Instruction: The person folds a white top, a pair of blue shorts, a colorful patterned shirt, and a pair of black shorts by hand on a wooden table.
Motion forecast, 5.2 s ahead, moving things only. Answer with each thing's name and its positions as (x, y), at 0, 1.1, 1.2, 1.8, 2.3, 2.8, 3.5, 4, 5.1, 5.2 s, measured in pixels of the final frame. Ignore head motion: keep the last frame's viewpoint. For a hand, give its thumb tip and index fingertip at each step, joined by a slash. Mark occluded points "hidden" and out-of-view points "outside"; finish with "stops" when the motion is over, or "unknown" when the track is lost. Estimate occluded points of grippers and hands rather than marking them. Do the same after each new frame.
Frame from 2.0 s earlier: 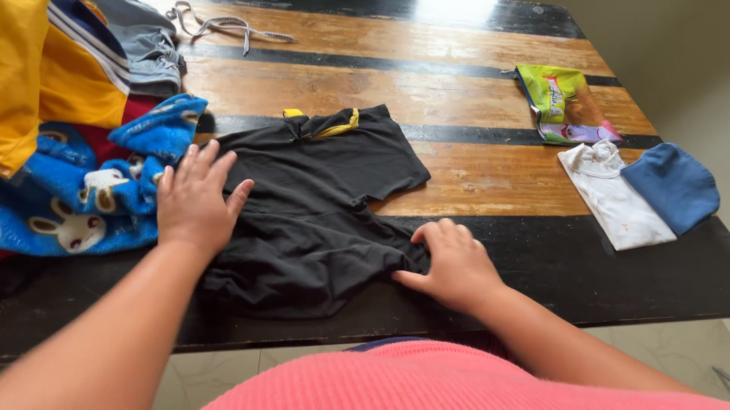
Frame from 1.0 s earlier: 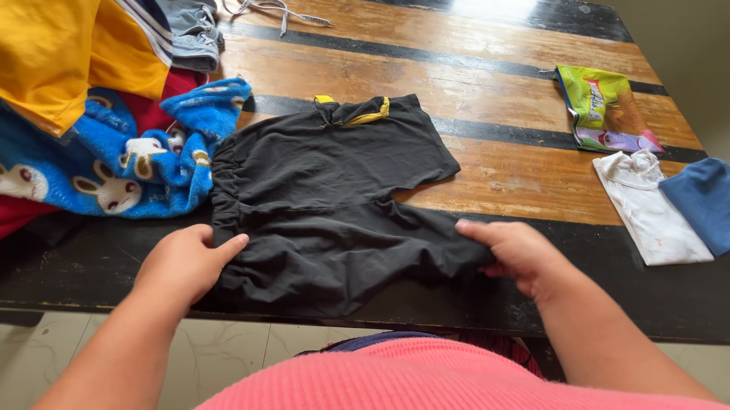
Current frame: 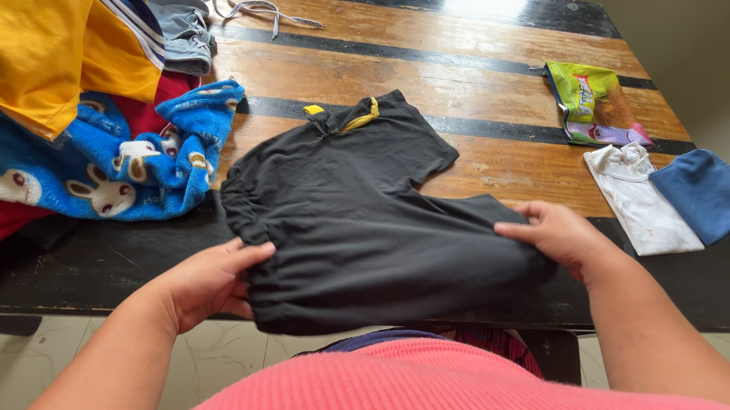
black shorts with yellow trim: (359, 216) (377, 204) (383, 191) (392, 185) (392, 185) (397, 185) (394, 169) (391, 172) (359, 216) (347, 219)
left hand: (273, 241)/(283, 249) (344, 265)/(331, 198) (342, 248)/(337, 183) (370, 249)/(362, 197) (339, 251)/(337, 217) (298, 235)/(306, 207) (316, 208)/(308, 194) (287, 202)/(291, 181) (232, 208)/(238, 222) (243, 205)/(248, 212)
right hand: (497, 225)/(505, 218) (490, 227)/(499, 195) (494, 226)/(504, 196) (391, 253)/(389, 216) (470, 239)/(472, 206) (456, 309)/(460, 256) (470, 245)/(488, 226) (515, 237)/(508, 218) (493, 121)/(482, 121) (451, 135)/(449, 138)

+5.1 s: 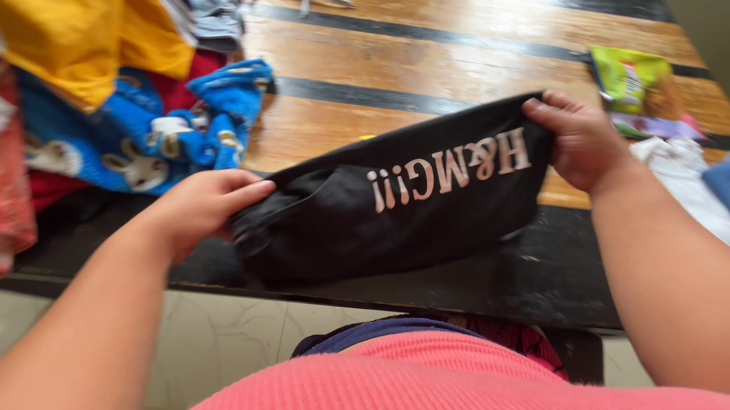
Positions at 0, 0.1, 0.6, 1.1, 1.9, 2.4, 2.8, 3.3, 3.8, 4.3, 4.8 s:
black shorts with yellow trim: (394, 199) (379, 203) (388, 208) (444, 7) (474, 158) (427, 180) (427, 180) (427, 180) (427, 180) (427, 180) (410, 169)
left hand: (265, 189)/(270, 204) (276, 187)/(279, 194) (295, 195)/(278, 192) (317, 43)/(301, 17) (392, 231)/(391, 168) (403, 229)/(377, 165) (393, 229)/(366, 168) (386, 235)/(361, 171) (381, 223)/(358, 166) (377, 228)/(373, 185) (362, 209)/(351, 165)
right hand: (533, 109)/(520, 108) (485, 124)/(482, 127) (456, 159)/(470, 135) (585, 34)/(606, 22) (373, 210)/(368, 162) (498, 145)/(512, 118) (447, 186)/(451, 151) (372, 223)/(366, 187) (438, 185)/(432, 156) (497, 163)/(505, 134) (417, 204)/(462, 175)

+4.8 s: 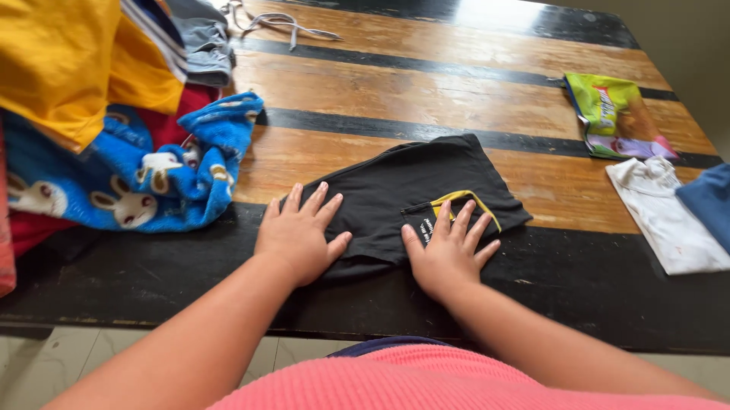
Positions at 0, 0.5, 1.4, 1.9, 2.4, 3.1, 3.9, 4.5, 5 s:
black shorts with yellow trim: (394, 205) (389, 212) (398, 227) (396, 234) (390, 202) (381, 228) (395, 228) (416, 209) (430, 179)
left hand: (349, 238)/(336, 193) (396, 232)/(377, 204) (347, 288)/(372, 255) (338, 259)/(344, 258) (349, 201)/(347, 196) (364, 250)/(348, 238) (380, 254)/(390, 215) (394, 231)/(394, 218) (312, 161)/(340, 196)
right hand: (404, 229)/(448, 199) (395, 225)/(398, 186) (458, 276)/(419, 256) (463, 256)/(446, 258) (429, 211)/(426, 193) (389, 249)/(397, 200) (406, 301)/(398, 243) (389, 258)/(391, 218) (499, 135)/(439, 137)

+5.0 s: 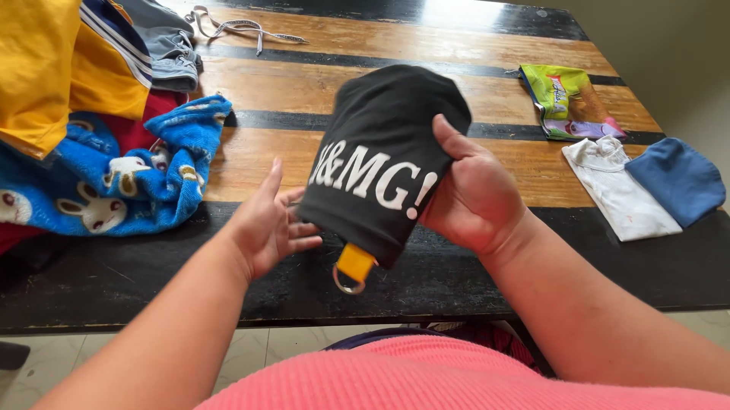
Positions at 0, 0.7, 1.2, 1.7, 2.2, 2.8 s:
black shorts with yellow trim: (386, 162) (461, 161) (568, 143) (607, 66) (604, 49) (598, 60)
left hand: (273, 155)/(308, 189) (412, 134)/(421, 130) (533, 112)/(534, 107) (591, 45)/(576, 38) (605, 93)/(603, 47) (587, 84)/(586, 58)
right hand: (442, 114)/(389, 121) (588, 163)/(520, 144) (626, 139)/(595, 136) (649, 60)/(640, 46) (596, 72)/(600, 51) (596, 82)/(597, 65)

